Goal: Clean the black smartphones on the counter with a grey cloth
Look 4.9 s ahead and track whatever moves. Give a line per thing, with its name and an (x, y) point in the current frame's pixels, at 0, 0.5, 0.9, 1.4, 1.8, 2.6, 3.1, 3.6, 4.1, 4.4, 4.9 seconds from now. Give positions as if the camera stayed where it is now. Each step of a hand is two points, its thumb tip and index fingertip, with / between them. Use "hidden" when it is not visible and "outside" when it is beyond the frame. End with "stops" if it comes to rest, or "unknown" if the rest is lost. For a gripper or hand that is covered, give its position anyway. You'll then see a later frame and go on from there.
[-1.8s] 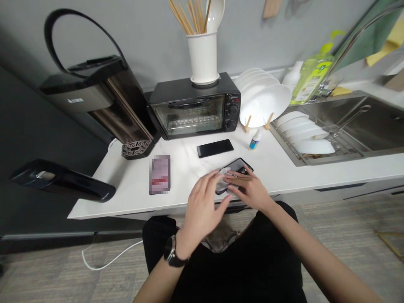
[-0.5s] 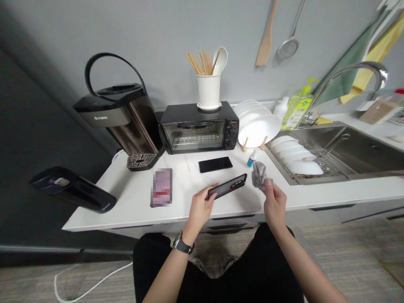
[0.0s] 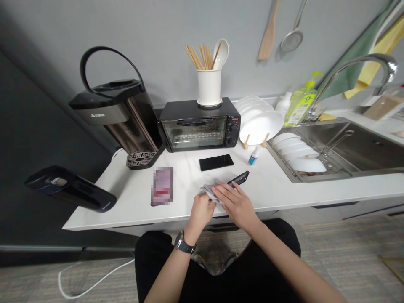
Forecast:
grey cleaning cloth: (213, 192) (219, 190) (249, 181) (223, 194) (241, 178) (213, 200) (235, 184) (241, 179) (224, 190) (237, 179) (241, 178)
left hand: (213, 198)/(219, 199) (213, 197)/(220, 196) (218, 196)/(225, 190) (213, 199)/(221, 193) (217, 193)/(223, 189) (213, 201)/(216, 203) (217, 194)/(222, 191) (219, 194)/(223, 190) (215, 196)/(220, 197) (217, 194)/(222, 190) (219, 194)/(223, 190)
right hand: (221, 201)/(211, 189) (222, 199)/(214, 186) (247, 183)/(241, 174) (221, 200)/(217, 184) (219, 200)/(224, 179) (210, 213)/(208, 191) (223, 195)/(227, 178) (233, 187)/(237, 171) (219, 203)/(221, 182) (220, 194)/(228, 175) (231, 188)/(235, 171)

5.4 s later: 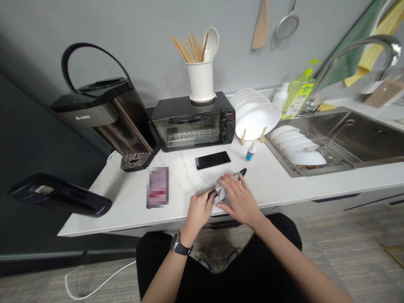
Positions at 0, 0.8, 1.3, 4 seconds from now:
grey cleaning cloth: (223, 189) (237, 177) (217, 192) (213, 185)
left hand: (212, 196)/(218, 195) (216, 194)/(220, 190) (211, 198)/(217, 198) (221, 187)/(224, 181)
right hand: (218, 203)/(219, 180) (228, 187)/(231, 168) (215, 204)/(214, 181) (217, 186)/(200, 175)

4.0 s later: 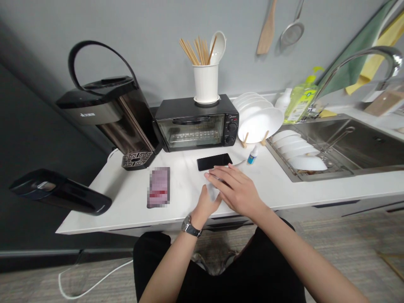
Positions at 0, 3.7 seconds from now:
grey cleaning cloth: (217, 188) (238, 171)
left hand: (223, 189)/(225, 183) (222, 190)/(224, 194)
right hand: (220, 188)/(203, 176) (206, 186)/(211, 189)

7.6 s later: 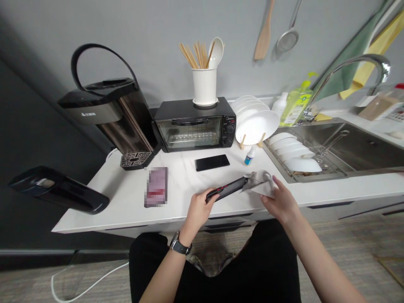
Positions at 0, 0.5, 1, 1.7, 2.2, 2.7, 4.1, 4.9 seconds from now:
grey cleaning cloth: (261, 183) (263, 191) (266, 173) (241, 179) (227, 188) (212, 195) (222, 192) (220, 195)
left hand: (218, 194)/(220, 190) (217, 194)/(219, 190) (219, 195)/(221, 192) (220, 196)/(224, 193) (216, 196)/(221, 198) (212, 197)/(215, 204) (212, 199)/(216, 202) (215, 201)/(215, 209)
right hand: (268, 176)/(265, 174) (270, 194)/(272, 185) (258, 184)/(252, 176) (231, 189)/(232, 178) (217, 200)/(219, 182) (198, 215)/(200, 190) (193, 216)/(195, 189) (202, 211)/(204, 186)

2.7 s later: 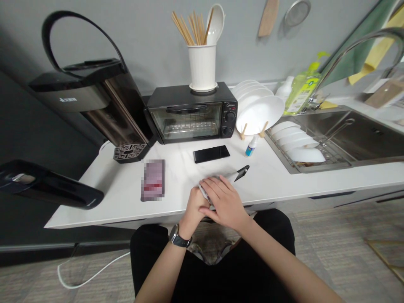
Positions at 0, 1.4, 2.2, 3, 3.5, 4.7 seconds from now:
grey cleaning cloth: (211, 189) (223, 186) (220, 189) (224, 186) (223, 182) (254, 169)
left hand: (212, 191)/(215, 198) (212, 192)/(216, 196) (214, 195)/(216, 203) (216, 192)/(218, 199) (212, 193)/(215, 200) (222, 190)/(227, 185)
right hand: (197, 210)/(199, 184) (192, 211)/(193, 184) (202, 205)/(203, 180) (209, 197)/(211, 176) (195, 202)/(200, 182) (232, 172)/(234, 173)

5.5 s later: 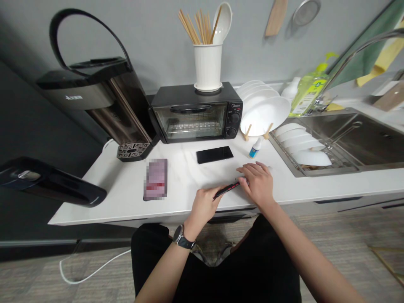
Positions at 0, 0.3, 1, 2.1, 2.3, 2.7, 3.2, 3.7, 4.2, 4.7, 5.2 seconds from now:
grey cleaning cloth: (259, 172) (226, 183) (234, 178) (215, 197) (243, 177) (224, 189) (218, 191) (217, 191) (227, 187) (241, 175) (246, 176)
left hand: (225, 192)/(231, 188) (215, 193)/(219, 199) (217, 191)/(221, 197) (215, 193)/(220, 199) (224, 191)/(231, 188) (216, 193)/(221, 196) (216, 192)/(220, 198) (215, 192)/(221, 197) (219, 191)/(223, 195) (223, 190)/(227, 188) (220, 182)/(218, 185)
right hand: (236, 176)/(235, 171) (196, 202)/(201, 182) (204, 194)/(208, 179) (212, 189)/(209, 183) (241, 171)/(235, 173) (222, 181)/(219, 181) (220, 181)/(217, 182) (220, 183)/(215, 182) (227, 177)/(223, 179) (237, 171)/(230, 171) (250, 178)/(243, 169)

